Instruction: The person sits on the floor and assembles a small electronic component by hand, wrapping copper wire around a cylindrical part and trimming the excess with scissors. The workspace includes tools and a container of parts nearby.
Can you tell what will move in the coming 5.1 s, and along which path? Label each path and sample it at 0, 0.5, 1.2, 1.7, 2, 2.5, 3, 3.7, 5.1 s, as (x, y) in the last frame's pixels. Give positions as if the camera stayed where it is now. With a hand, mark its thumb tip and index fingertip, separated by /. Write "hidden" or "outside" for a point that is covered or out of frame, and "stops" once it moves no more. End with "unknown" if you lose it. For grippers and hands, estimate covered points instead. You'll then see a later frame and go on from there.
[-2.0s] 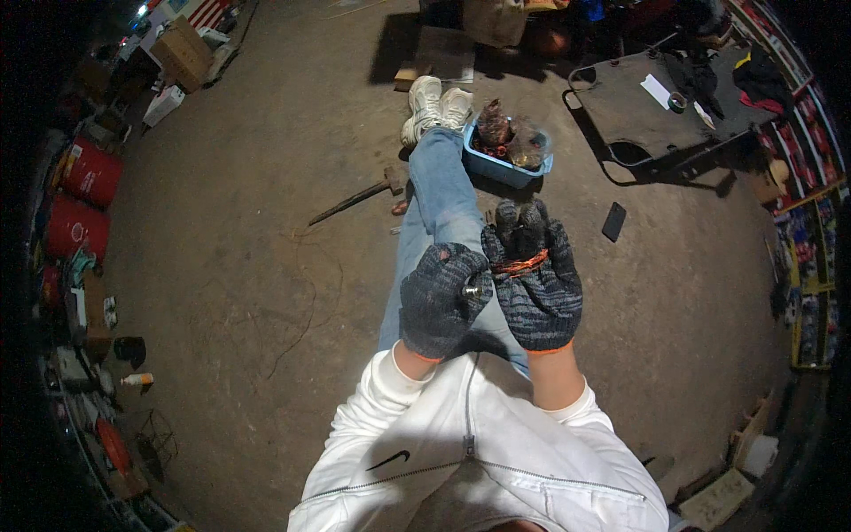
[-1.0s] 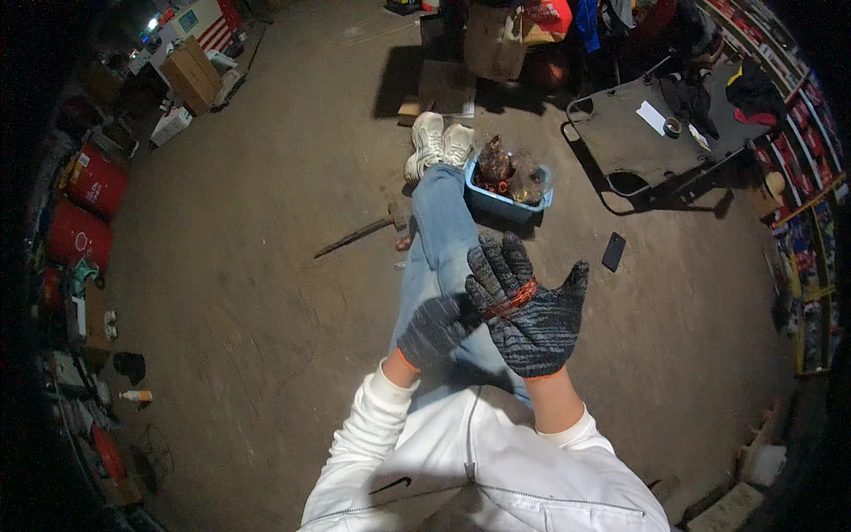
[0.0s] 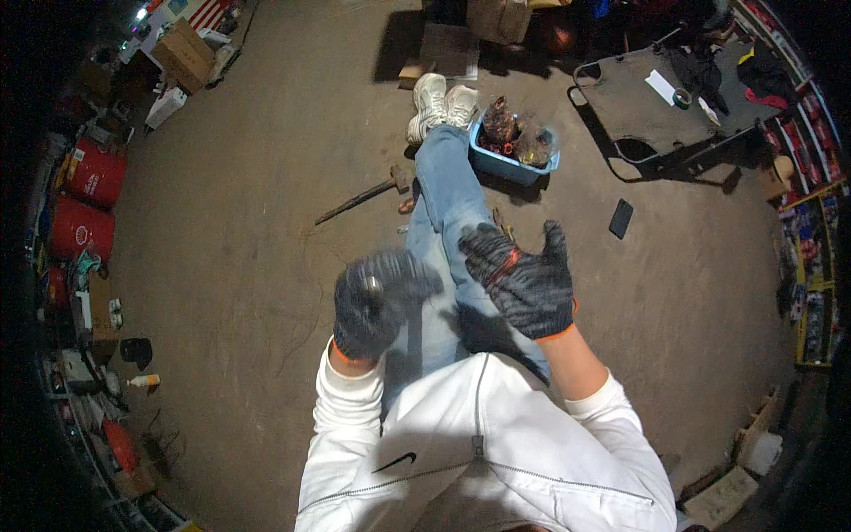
small motor armature with shaft: (374, 286) (428, 296) (470, 331) (456, 309) (447, 314) (479, 328) (466, 332) (390, 287) (439, 272)
coil of copper wire: (504, 267) (479, 306) (520, 347) (504, 292) (480, 311) (544, 288) (501, 324) (515, 257) (498, 271)
left hand: (420, 279)/(425, 277) (437, 285)/(438, 276) (472, 338)/(481, 324) (465, 325)/(468, 310) (449, 326)/(454, 310) (499, 338)/(503, 333) (473, 342)/(470, 329) (396, 294)/(393, 291) (479, 283)/(486, 273)
right hand: (550, 229)/(481, 228) (467, 333)/(457, 316) (552, 368)/(515, 371) (467, 319)/(468, 259) (463, 340)/(473, 318) (578, 295)/(560, 289) (488, 340)/(497, 336) (519, 269)/(513, 247) (511, 248)/(463, 239)

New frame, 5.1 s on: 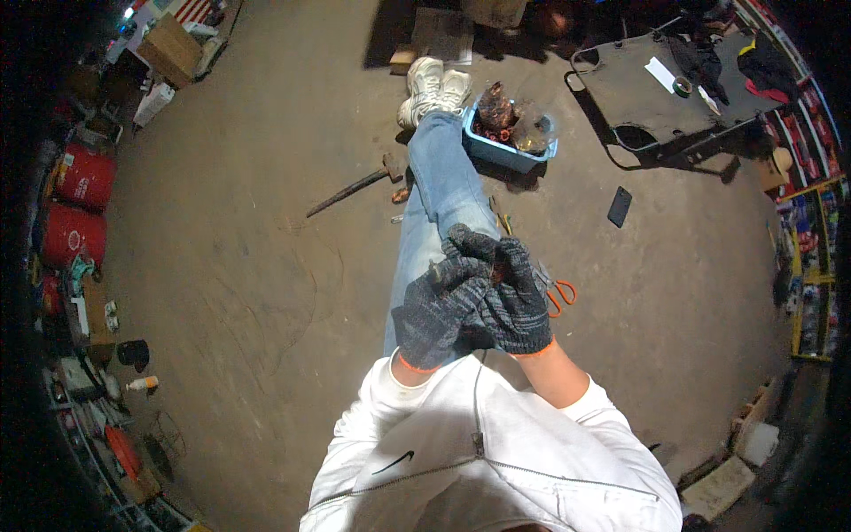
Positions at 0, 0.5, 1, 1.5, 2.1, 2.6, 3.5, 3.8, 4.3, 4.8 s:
small motor armature with shaft: (436, 271) (460, 284) (459, 287) (470, 300) (458, 287) (458, 290) (446, 309) (456, 302) (416, 300) (465, 289)
coil of copper wire: (499, 271) (525, 277) (536, 268) (532, 256) (529, 260) (527, 263) (517, 299) (546, 273) (546, 273) (503, 299)
left hand: (479, 283)/(486, 271) (500, 302)/(500, 283) (503, 297)/(494, 272) (504, 297)/(496, 276) (499, 313)/(494, 287) (482, 298)/(483, 280) (464, 292)/(477, 273) (478, 306)/(481, 291) (458, 283)/(458, 266) (481, 304)/(492, 287)
right hand: (512, 246)/(462, 237) (529, 262)/(480, 246) (475, 303)/(479, 253) (514, 267)/(490, 254) (531, 260)/(493, 241) (512, 271)/(487, 235) (508, 318)/(490, 328) (540, 284)/(521, 266) (521, 298)/(509, 266) (475, 333)/(452, 316)

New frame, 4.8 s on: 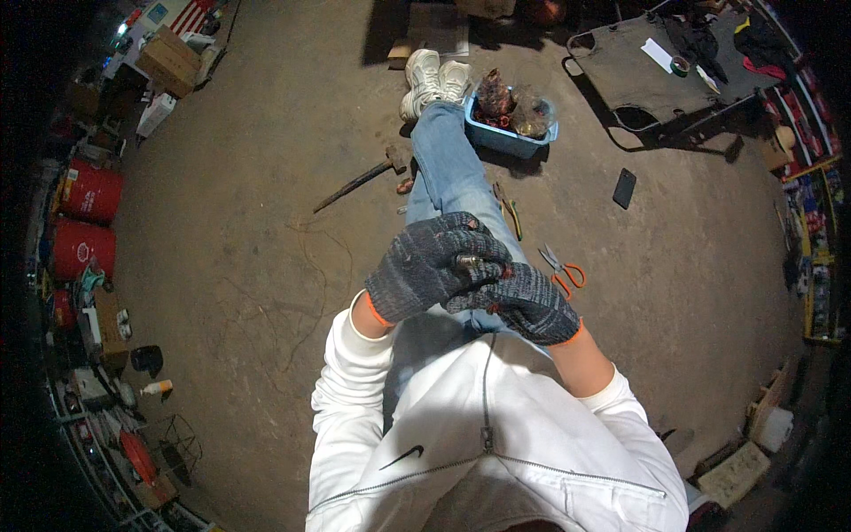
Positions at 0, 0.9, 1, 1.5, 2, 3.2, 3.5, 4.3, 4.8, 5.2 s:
small motor armature with shaft: (468, 263) (473, 248) (476, 250) (459, 261) (474, 234) (488, 302) (461, 280) (480, 302) (443, 276) (445, 275)
coil of copper wire: (507, 273) (498, 270) (498, 270) (514, 270) (516, 276) (564, 242) (552, 245) (563, 235) (534, 268) (520, 261)
left hand: (484, 278)/(494, 260) (471, 264)/(473, 240) (473, 266)/(476, 241) (467, 268)/(469, 252) (498, 258)/(499, 247) (500, 289)/(503, 274) (504, 287)/(500, 276) (491, 271)/(494, 243) (388, 238)/(425, 214) (388, 256)/(413, 212)
right hand: (480, 308)/(455, 291) (478, 301)/(453, 297) (479, 301)/(454, 296) (494, 302)/(481, 300) (510, 300)/(482, 297) (547, 252)/(531, 221) (535, 262)/(520, 229) (535, 259)/(530, 219) (506, 277)/(492, 261) (485, 295)/(477, 265)

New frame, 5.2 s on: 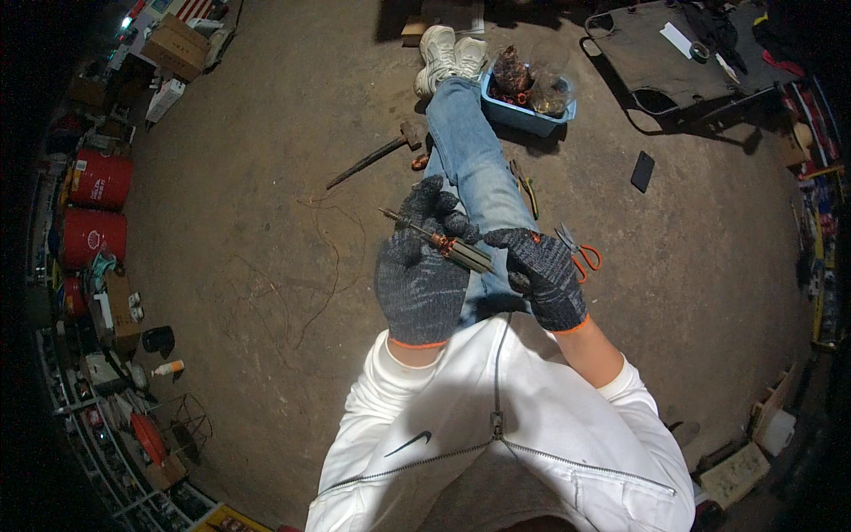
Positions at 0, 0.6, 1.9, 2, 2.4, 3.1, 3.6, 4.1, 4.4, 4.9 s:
small motor armature with shaft: (460, 251) (477, 245) (488, 254) (491, 254) (485, 271) (454, 258) (471, 272) (452, 254) (455, 257) (452, 250)
coil of copper wire: (537, 239) (570, 234) (577, 305) (568, 299) (577, 282) (560, 296) (535, 261) (554, 243) (525, 259) (519, 265)
left hand: (401, 231)/(428, 186) (446, 241)/(448, 224) (485, 287)/(474, 267) (495, 290)/(483, 269) (434, 264)/(441, 258) (430, 283)/(419, 265) (454, 285)/(449, 273) (417, 247)/(414, 232) (405, 239)/(420, 231) (404, 234)/(424, 222)
right hand: (501, 274)/(493, 243) (533, 244)/(537, 255) (508, 310)/(502, 275) (503, 303)/(497, 273) (523, 301)/(524, 285) (488, 306)/(481, 274) (482, 289)/(484, 266) (487, 278)/(499, 255) (471, 292)/(479, 284) (475, 294)/(481, 299)

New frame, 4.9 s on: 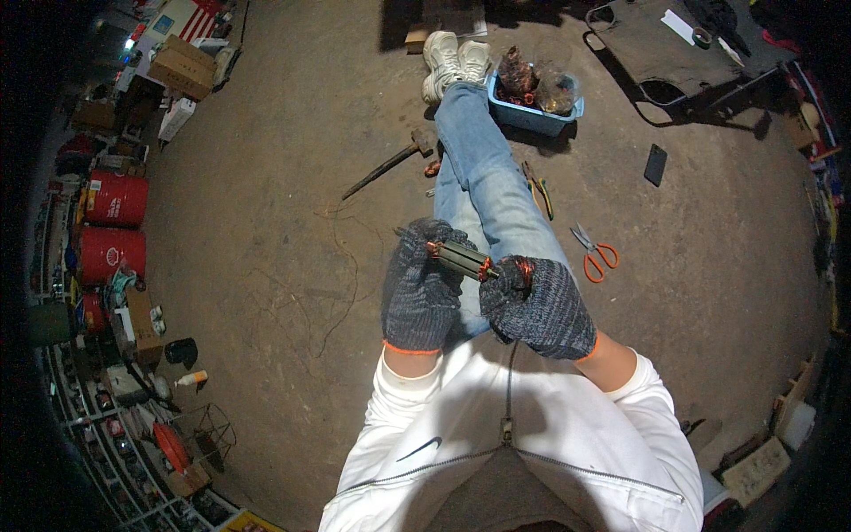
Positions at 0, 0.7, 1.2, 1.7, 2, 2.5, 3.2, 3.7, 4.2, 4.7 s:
small motor armature with shaft: (459, 258) (447, 282) (477, 297) (475, 312) (483, 303) (489, 308) (491, 311) (470, 300) (472, 302) (396, 240)
coil of copper wire: (525, 270) (547, 270) (544, 271) (535, 281) (548, 278) (561, 281) (574, 295) (606, 268) (554, 261) (596, 265)
left hand: (411, 243)/(431, 231) (408, 262)/(415, 253) (434, 302)/(449, 271) (448, 334)/(455, 260) (503, 339)/(483, 252) (499, 331)/(496, 285) (508, 322)/(515, 281) (493, 326)/(495, 285) (476, 319)/(482, 273) (397, 240)/(404, 217)
right hand: (483, 300)/(489, 305) (505, 302)/(502, 292) (495, 311)/(491, 285) (496, 317)/(494, 293) (500, 326)/(498, 293) (498, 325)/(504, 283) (504, 324)/(508, 285) (531, 295)/(528, 272) (501, 295)/(491, 269) (595, 268)/(594, 274)

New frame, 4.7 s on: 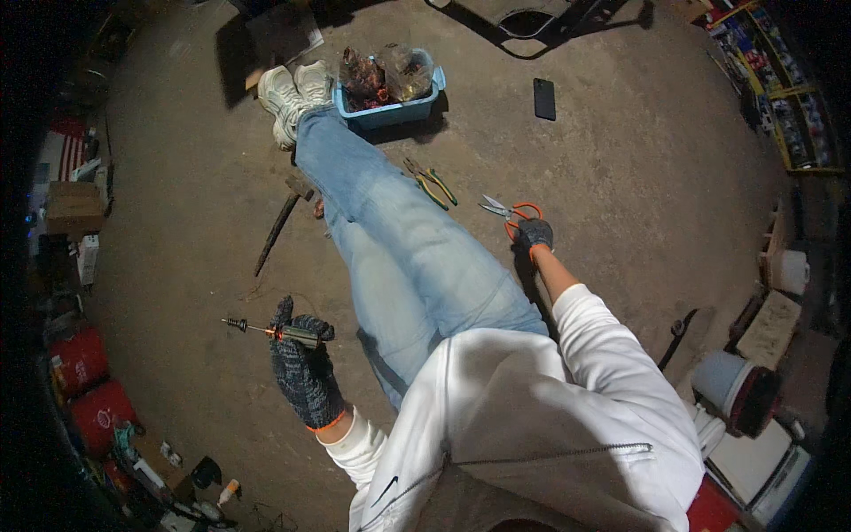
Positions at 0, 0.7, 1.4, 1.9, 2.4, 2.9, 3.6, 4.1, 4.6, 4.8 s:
small motor armature with shaft: (291, 334) (279, 270) (315, 274) (329, 341) (339, 353) (339, 358) (322, 362) stops
coil of copper wire: (512, 240) (536, 214) (532, 227) (522, 253) (499, 290) (502, 282) (494, 284) stops
orange-handled scissors: (511, 214) (516, 216) (527, 200) (525, 295) (467, 334) (469, 329) (458, 330) (453, 327) (449, 332) (448, 332)
left hand: (289, 338)/(291, 302) (295, 264)/(289, 252) (322, 271)/(325, 239) (336, 371)/(349, 286) (376, 379)/(355, 310) (356, 365)/(340, 304) (361, 399)/(346, 310) (343, 388)/(352, 305) (320, 382)/(352, 302) (317, 383)/(354, 303)
right hand: (519, 227)/(520, 232) (518, 221)/(523, 220) (525, 227)/(517, 213) (512, 312)/(506, 273) (504, 370)/(508, 326) (510, 362)/(513, 318) (506, 361)/(513, 319) (507, 362)/(491, 309) (491, 362)/(492, 313) (490, 364)/(490, 313)

